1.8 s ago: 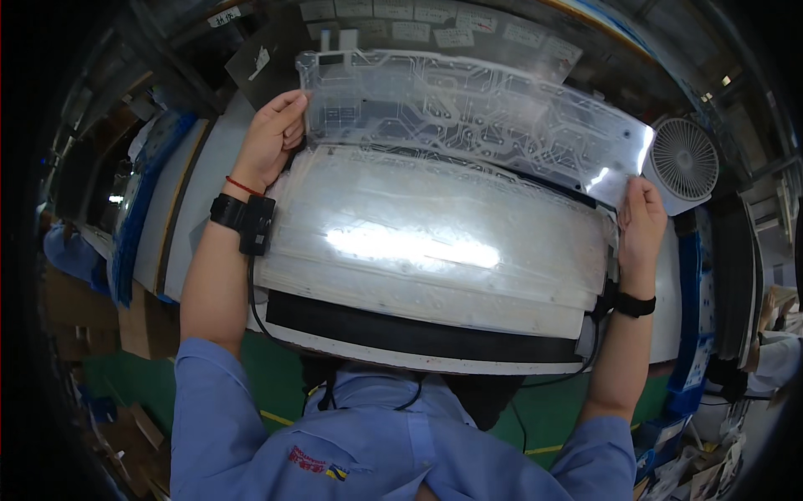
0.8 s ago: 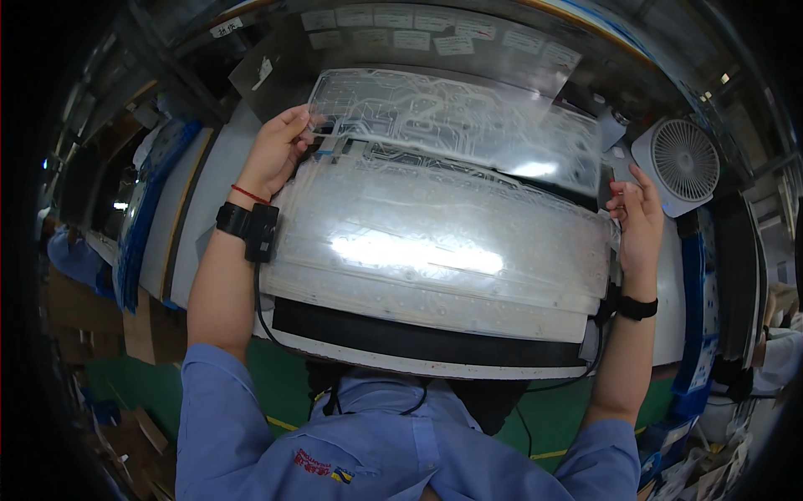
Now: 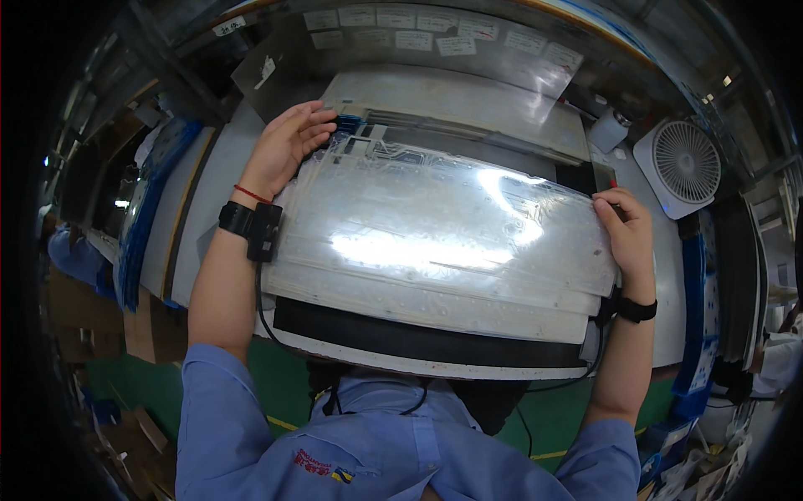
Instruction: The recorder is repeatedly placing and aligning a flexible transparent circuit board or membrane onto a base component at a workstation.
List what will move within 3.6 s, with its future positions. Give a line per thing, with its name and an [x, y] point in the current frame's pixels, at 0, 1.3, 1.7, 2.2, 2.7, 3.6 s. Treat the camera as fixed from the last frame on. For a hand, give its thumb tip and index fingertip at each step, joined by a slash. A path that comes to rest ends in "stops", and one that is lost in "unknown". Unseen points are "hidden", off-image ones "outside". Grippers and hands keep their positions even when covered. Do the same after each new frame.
transparent keyboard circuit membrane: [457, 213] [468, 149] [472, 130] [474, 153] [466, 130] [458, 103]
transparent keyboard circuit membrane: hidden [446, 233] [446, 233] [446, 233] [446, 233] [454, 208]
right hand: [598, 205]/[596, 201] [622, 187]/[613, 190] [632, 187]/[622, 190] [625, 189]/[629, 169] [632, 186]/[629, 169] [605, 198]/[603, 191]

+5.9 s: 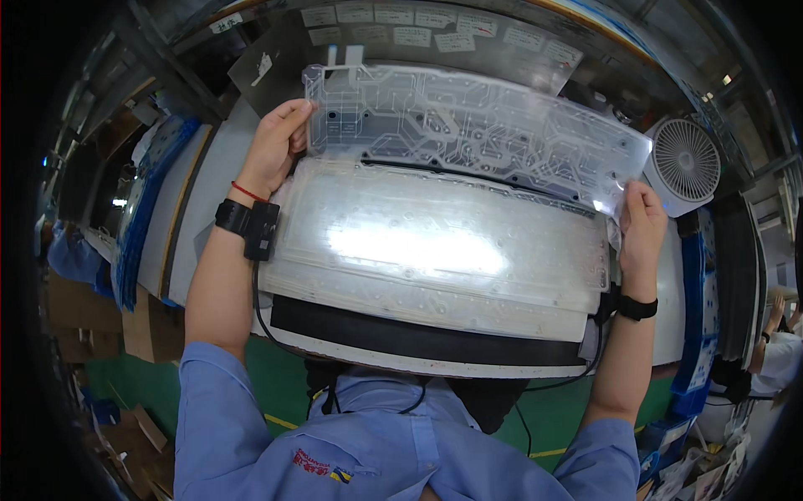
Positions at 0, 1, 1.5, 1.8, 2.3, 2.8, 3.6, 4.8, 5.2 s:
transparent keyboard circuit membrane: [474, 128] [471, 147] [459, 98] [459, 98] [459, 98] [459, 98] [459, 98] hidden hidden
transparent keyboard circuit membrane: [444, 230] [444, 230] [444, 230] [444, 228] [462, 182] [461, 182] [462, 182] [465, 143] [476, 129]
left hand: [304, 106]/[318, 110] [315, 112]/[328, 112] [298, 104]/[312, 98] [301, 104]/[315, 98] [319, 117]/[334, 121] [322, 124]/[336, 121] unknown
right hand: [636, 185]/[623, 185] [628, 190]/[630, 166] [610, 189]/[604, 177] [591, 206]/[588, 205] [608, 192]/[605, 188] [608, 192]/[604, 188] [607, 192]/[603, 188] [626, 184]/[614, 186] [637, 186]/[625, 187]

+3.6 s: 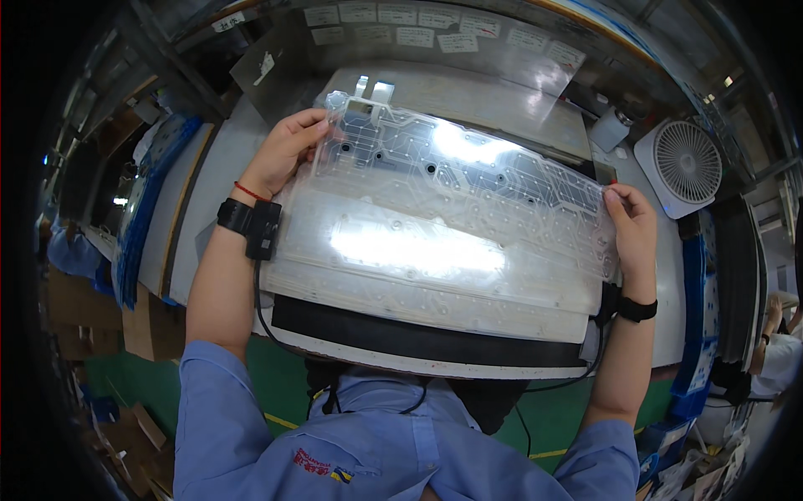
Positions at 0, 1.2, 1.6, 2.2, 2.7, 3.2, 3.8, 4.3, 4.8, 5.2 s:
transparent keyboard circuit membrane: [464, 183] [468, 144] [480, 131] [475, 149] [462, 101] stops
transparent keyboard circuit membrane: hidden [443, 234] [443, 234] [443, 234] [443, 234] [443, 234] [446, 230] [453, 205] [454, 195] [468, 173]
right hand: [608, 194]/[605, 190] [628, 186]/[616, 188] [639, 188]/[627, 189] [627, 190]/[635, 167] [623, 190]/[622, 171] [577, 229]/[577, 219] [588, 217]/[588, 208] [599, 208]/[597, 197] [603, 202]/[602, 192] [614, 194]/[612, 184]

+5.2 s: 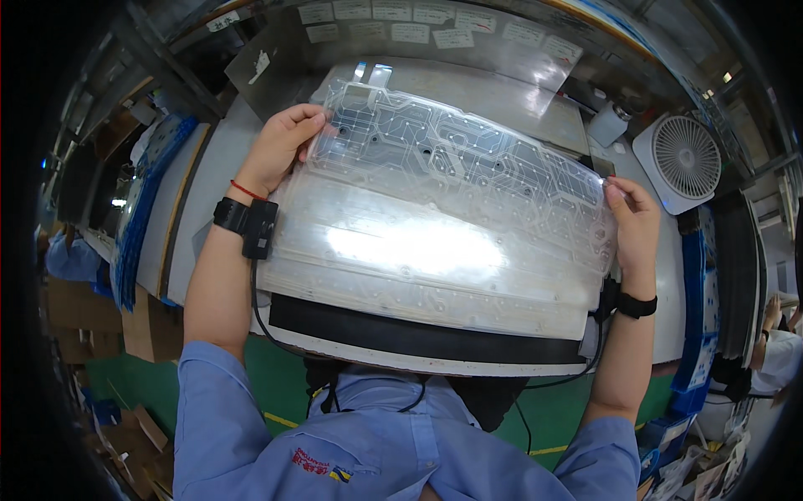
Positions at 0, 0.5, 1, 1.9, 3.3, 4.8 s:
transparent keyboard circuit membrane: [464, 169] [464, 143] [462, 132] [467, 133] [464, 135] [461, 162]
left hand: [319, 117]/[330, 116] [306, 105]/[318, 104] [303, 104]/[316, 103] [301, 103]/[315, 101] [303, 103]/[316, 103] [289, 98]/[304, 96]
right hand: [612, 188]/[610, 179] [627, 183]/[617, 184] [621, 183]/[610, 185] unknown

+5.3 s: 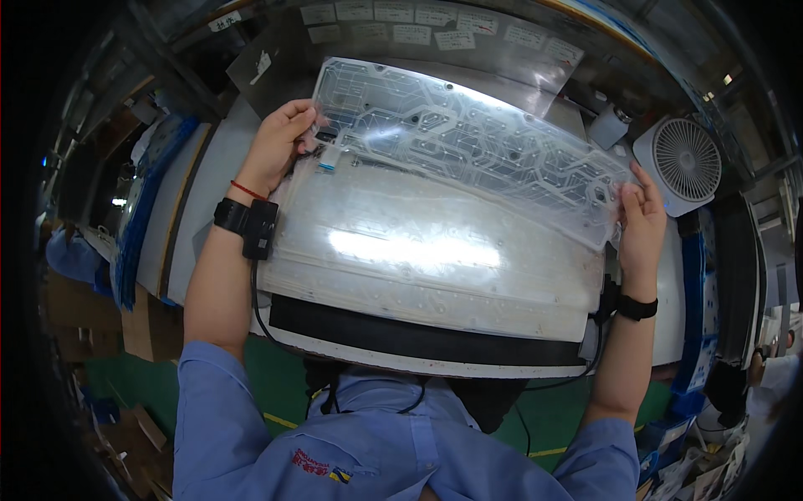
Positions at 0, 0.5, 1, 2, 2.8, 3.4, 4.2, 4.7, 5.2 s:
transparent keyboard circuit membrane: [472, 143] [458, 98] [458, 98] [458, 98] [458, 98] [458, 98] hidden hidden hidden
transparent keyboard circuit membrane: [444, 223] [444, 223] [446, 217] [455, 184] [463, 139] [463, 163] [469, 134] [458, 99] [458, 99]
left hand: [310, 111]/[320, 109] [297, 103]/[307, 97] [293, 102]/[307, 97] [320, 120]/[333, 121] [308, 108]/[321, 109] [285, 97]/[303, 97] [305, 109]/[316, 104] [299, 104]/[312, 95] [297, 103]/[313, 98]
right hand: [628, 185]/[630, 165] [589, 202]/[587, 192] [590, 206]/[588, 200] [602, 195]/[600, 188] [624, 184]/[614, 186] [642, 184]/[629, 181] [628, 185]/[630, 164] [574, 224]/[571, 211] [589, 209]/[589, 199]

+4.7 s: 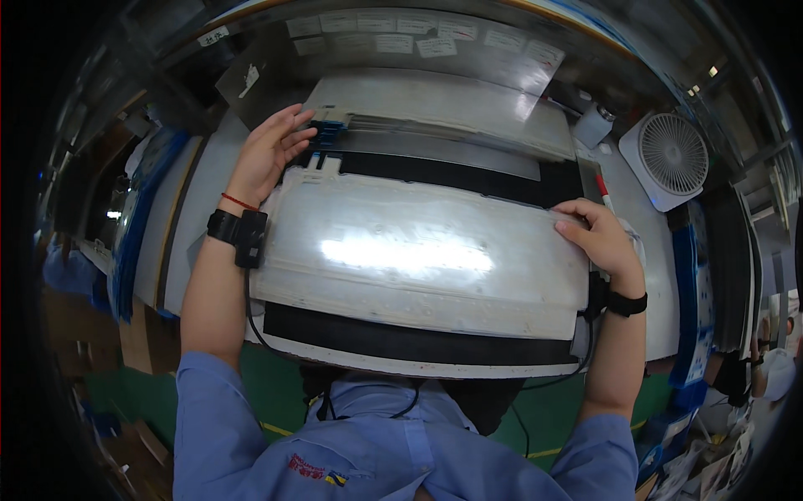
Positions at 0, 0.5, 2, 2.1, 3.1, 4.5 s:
transparent keyboard circuit membrane: [429, 238] [425, 232] [446, 153] [446, 153] [447, 152] [444, 104]
right hand: [561, 224]/[558, 212] [575, 208]/[576, 199] [607, 183]/[599, 184] [607, 183]/[599, 184] [609, 182]/[601, 189] [610, 182]/[608, 166]

